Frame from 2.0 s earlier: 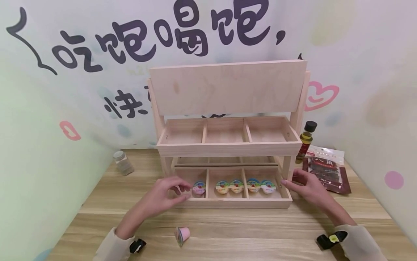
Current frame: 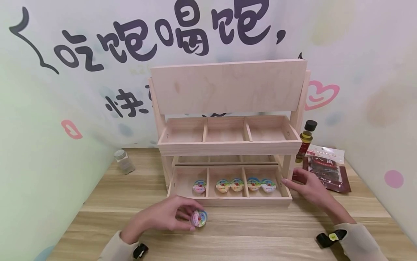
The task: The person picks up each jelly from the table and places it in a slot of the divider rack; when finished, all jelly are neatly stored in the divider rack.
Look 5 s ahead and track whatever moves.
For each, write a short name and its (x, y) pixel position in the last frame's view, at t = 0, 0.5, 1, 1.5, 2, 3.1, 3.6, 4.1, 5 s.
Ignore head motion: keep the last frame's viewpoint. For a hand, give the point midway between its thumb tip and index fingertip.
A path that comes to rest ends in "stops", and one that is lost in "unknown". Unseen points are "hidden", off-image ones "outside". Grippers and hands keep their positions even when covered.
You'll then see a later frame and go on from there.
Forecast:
pink jelly cup: (199, 218) (197, 220) (198, 219) (193, 191) (189, 181) (185, 185) stops
left hand: (199, 220) (199, 220) (203, 221) (198, 193) (193, 181) (188, 184) (187, 187) stops

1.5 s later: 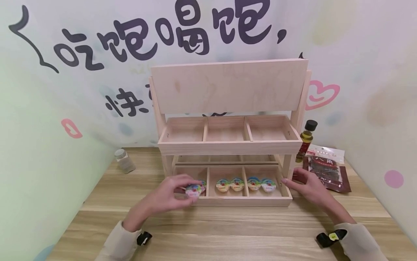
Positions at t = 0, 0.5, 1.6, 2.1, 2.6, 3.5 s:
pink jelly cup: (193, 191) (190, 181) (185, 185) stops
left hand: (198, 193) (194, 180) (188, 184) (187, 186) stops

